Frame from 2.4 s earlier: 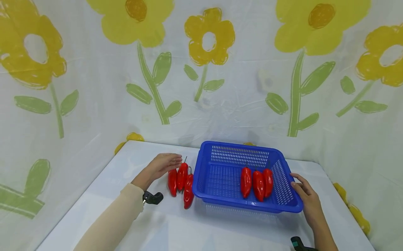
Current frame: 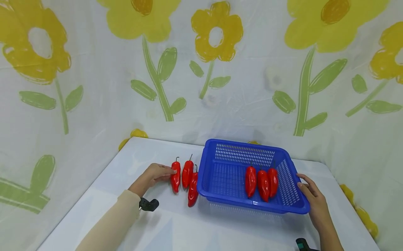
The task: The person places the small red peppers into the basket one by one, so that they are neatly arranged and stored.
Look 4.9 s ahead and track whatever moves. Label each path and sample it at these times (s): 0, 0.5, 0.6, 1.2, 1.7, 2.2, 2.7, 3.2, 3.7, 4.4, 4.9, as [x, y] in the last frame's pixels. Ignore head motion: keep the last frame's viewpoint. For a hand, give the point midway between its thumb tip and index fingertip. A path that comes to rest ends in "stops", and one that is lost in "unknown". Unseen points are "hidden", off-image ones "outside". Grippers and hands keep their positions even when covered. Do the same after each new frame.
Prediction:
small red pepper: [176, 176] [176, 172] [177, 171] [184, 162] [194, 159] [209, 158] [221, 157] [231, 161] [233, 166] [239, 172] [240, 175]
left hand: [171, 172] [173, 166] [173, 165] [180, 157] [190, 154] [205, 152] [217, 151] [228, 155] [231, 161] [236, 166] [239, 171]

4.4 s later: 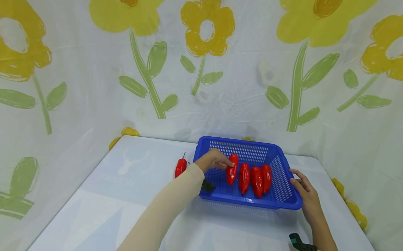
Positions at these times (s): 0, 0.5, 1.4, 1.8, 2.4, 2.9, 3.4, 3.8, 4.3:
small red pepper: [232, 169] [234, 173] [235, 179] stops
left hand: [230, 164] [232, 168] [232, 170] [235, 158] [212, 147] [191, 148] [181, 153] [176, 157] [172, 163]

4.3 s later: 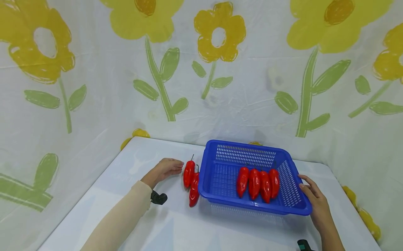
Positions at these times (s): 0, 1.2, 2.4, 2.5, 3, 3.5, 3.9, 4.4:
small red pepper: [189, 174] [190, 175] [184, 168] [184, 167] [184, 164] [189, 162] [191, 161] [197, 159]
left hand: [181, 164] [186, 173] [180, 166] [181, 165] [181, 162] [185, 158] [188, 157] [194, 156]

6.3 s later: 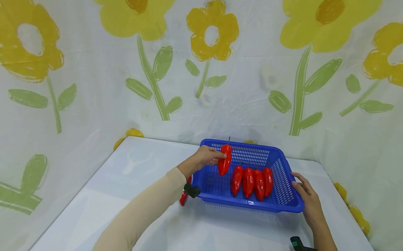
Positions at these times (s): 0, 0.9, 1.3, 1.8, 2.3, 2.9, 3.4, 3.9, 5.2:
small red pepper: [225, 160] [227, 165] [225, 171] [227, 175] [228, 176] stops
left hand: [223, 156] [225, 161] [223, 167] [226, 171] [225, 173] [225, 171] [233, 157] [214, 148] [180, 172]

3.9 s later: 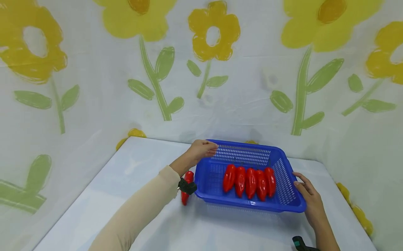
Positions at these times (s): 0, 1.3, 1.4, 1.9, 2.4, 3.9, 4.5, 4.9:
slender small red pepper: [187, 188] [187, 188] [187, 188] [186, 187] [186, 188] [185, 171] [191, 163] [199, 161]
left hand: [216, 147] [182, 171] [182, 173] [182, 178] [183, 181] [182, 165] [188, 157] [197, 154]

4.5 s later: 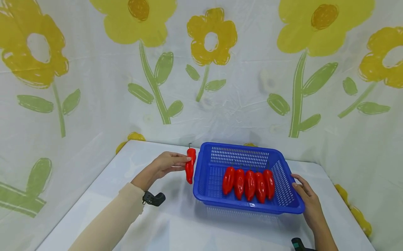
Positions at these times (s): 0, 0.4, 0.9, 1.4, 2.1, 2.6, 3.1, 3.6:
slender small red pepper: [190, 165] [198, 163] [212, 162] [222, 165] [224, 172] [223, 176] [217, 182] [216, 181]
left hand: [187, 159] [196, 157] [209, 156] [220, 159] [221, 167] [220, 172] [219, 172] [220, 165]

